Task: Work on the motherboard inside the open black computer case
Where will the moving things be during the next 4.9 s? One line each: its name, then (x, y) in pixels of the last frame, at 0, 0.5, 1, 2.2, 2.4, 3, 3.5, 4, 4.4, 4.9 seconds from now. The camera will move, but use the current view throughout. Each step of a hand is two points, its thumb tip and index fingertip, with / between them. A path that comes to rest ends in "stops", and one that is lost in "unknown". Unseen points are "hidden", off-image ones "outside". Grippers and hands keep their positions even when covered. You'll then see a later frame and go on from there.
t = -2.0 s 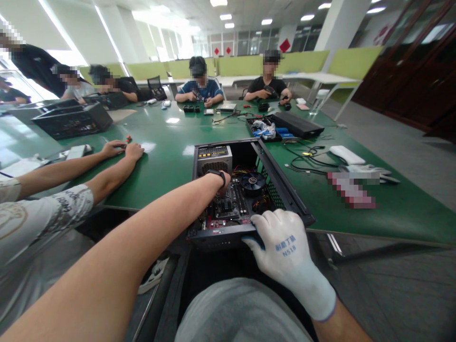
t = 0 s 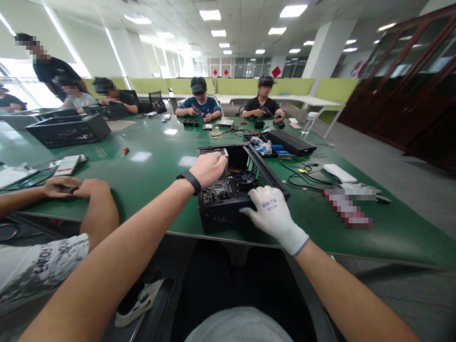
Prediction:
open black computer case: (237, 187) (226, 153) (228, 157) (243, 207) stops
left hand: (224, 157)/(222, 169) (215, 173)/(211, 184) (210, 173)/(211, 171) (221, 214)/(223, 202) (220, 213)/(223, 200) (222, 213)/(222, 200) (222, 213)/(221, 201) stops
right hand: (241, 207)/(253, 200) (231, 160)/(234, 153) (231, 167)/(235, 160) (254, 256)/(257, 245) (255, 255)/(256, 244) stops

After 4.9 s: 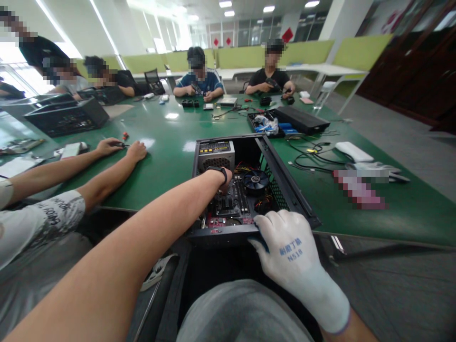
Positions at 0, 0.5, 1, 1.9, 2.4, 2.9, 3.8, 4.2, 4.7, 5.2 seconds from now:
open black computer case: (244, 190) (243, 191) (234, 155) (228, 139) (238, 178) (241, 193) stops
right hand: (255, 237)/(257, 224) (250, 235)/(259, 224) (234, 170)/(244, 162) (230, 153)/(235, 144) (245, 211)/(248, 199) (252, 246)/(253, 233) stops

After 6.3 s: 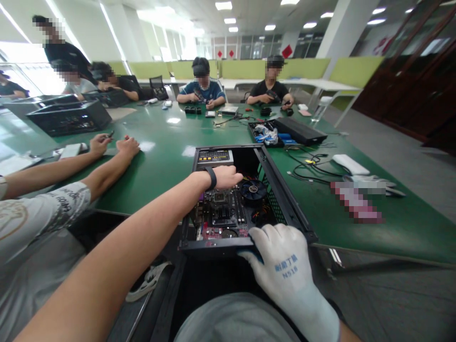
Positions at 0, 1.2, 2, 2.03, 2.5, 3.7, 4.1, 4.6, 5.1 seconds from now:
open black computer case: (239, 199) (227, 144) (239, 195) stops
left hand: (240, 175)/(233, 179) (209, 165)/(208, 171) (223, 190)/(222, 187) (223, 191)/(223, 188) (215, 203)/(219, 191) (219, 202)/(222, 188) stops
right hand: (246, 247)/(253, 236) (229, 156)/(234, 148) (246, 237)/(249, 226) (247, 239)/(250, 229) (247, 245)/(252, 235) stops

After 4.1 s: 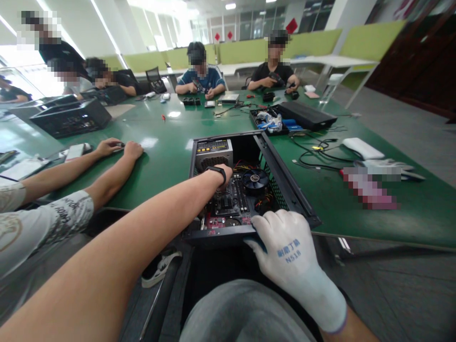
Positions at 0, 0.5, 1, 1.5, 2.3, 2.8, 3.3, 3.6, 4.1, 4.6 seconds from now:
open black computer case: (243, 189) (242, 189) (242, 189) (241, 188) (242, 190) (241, 191) (241, 190) (240, 181) (231, 140) (229, 133)
left hand: (221, 195)/(223, 182) (222, 195)/(224, 182) (224, 196)/(225, 182) (224, 197)/(224, 182) (222, 195)/(224, 186) (231, 193)/(225, 182) unknown
right hand: (251, 237)/(255, 225) (251, 237)/(255, 227) (251, 238)/(255, 226) (252, 238)/(256, 226) (251, 237)/(256, 224) (250, 237)/(256, 223) (246, 237)/(257, 224) (245, 215)/(258, 205) (232, 150)/(238, 141) (232, 144)/(236, 136)

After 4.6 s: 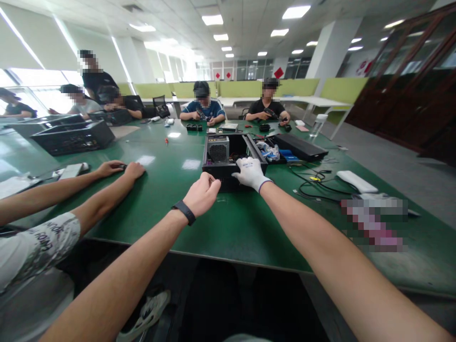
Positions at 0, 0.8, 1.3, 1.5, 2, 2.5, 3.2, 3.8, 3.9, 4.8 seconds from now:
open black computer case: (232, 162) (250, 217) (253, 227) (253, 227) (253, 227) (253, 227) (253, 227) (253, 228) (254, 228) (236, 170)
left hand: (217, 180)/(216, 183) (240, 214)/(232, 206) (227, 228)/(230, 212) (228, 229)/(229, 211) (227, 230)/(230, 210) (226, 228)/(228, 212) (228, 229)/(229, 212) (232, 232)/(230, 219) (233, 231)/(230, 218) (228, 162)/(225, 167)
right hand: (235, 173)/(239, 165) (262, 266)/(266, 251) (267, 287)/(270, 270) (267, 287)/(271, 273) (267, 288)/(271, 272) (267, 287)/(270, 271) (268, 289)/(272, 272) (268, 287)/(272, 272) (268, 287)/(272, 272) (239, 180)/(243, 171)

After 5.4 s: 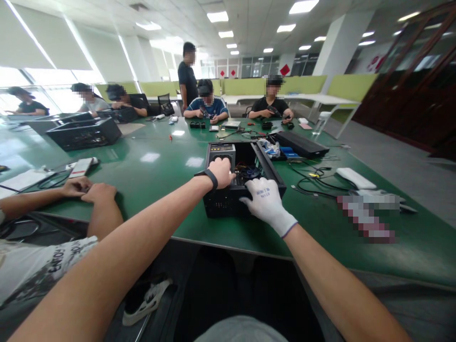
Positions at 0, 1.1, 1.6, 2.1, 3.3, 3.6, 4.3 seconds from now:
open black computer case: (242, 180) (249, 215) (250, 215) (249, 215) (249, 215) (244, 205) (232, 162)
left hand: (235, 175)/(228, 168) (228, 220)/(230, 204) (225, 218)/(229, 205) (225, 219)/(229, 205) (236, 212)/(233, 207) (239, 176)/(232, 175) (229, 159)/(222, 162)
right hand: (242, 197)/(249, 189) (260, 266)/(264, 254) (260, 267)/(264, 254) (261, 267)/(264, 253) (261, 266)/(265, 255) (254, 238)/(260, 228) (237, 169)/(241, 161)

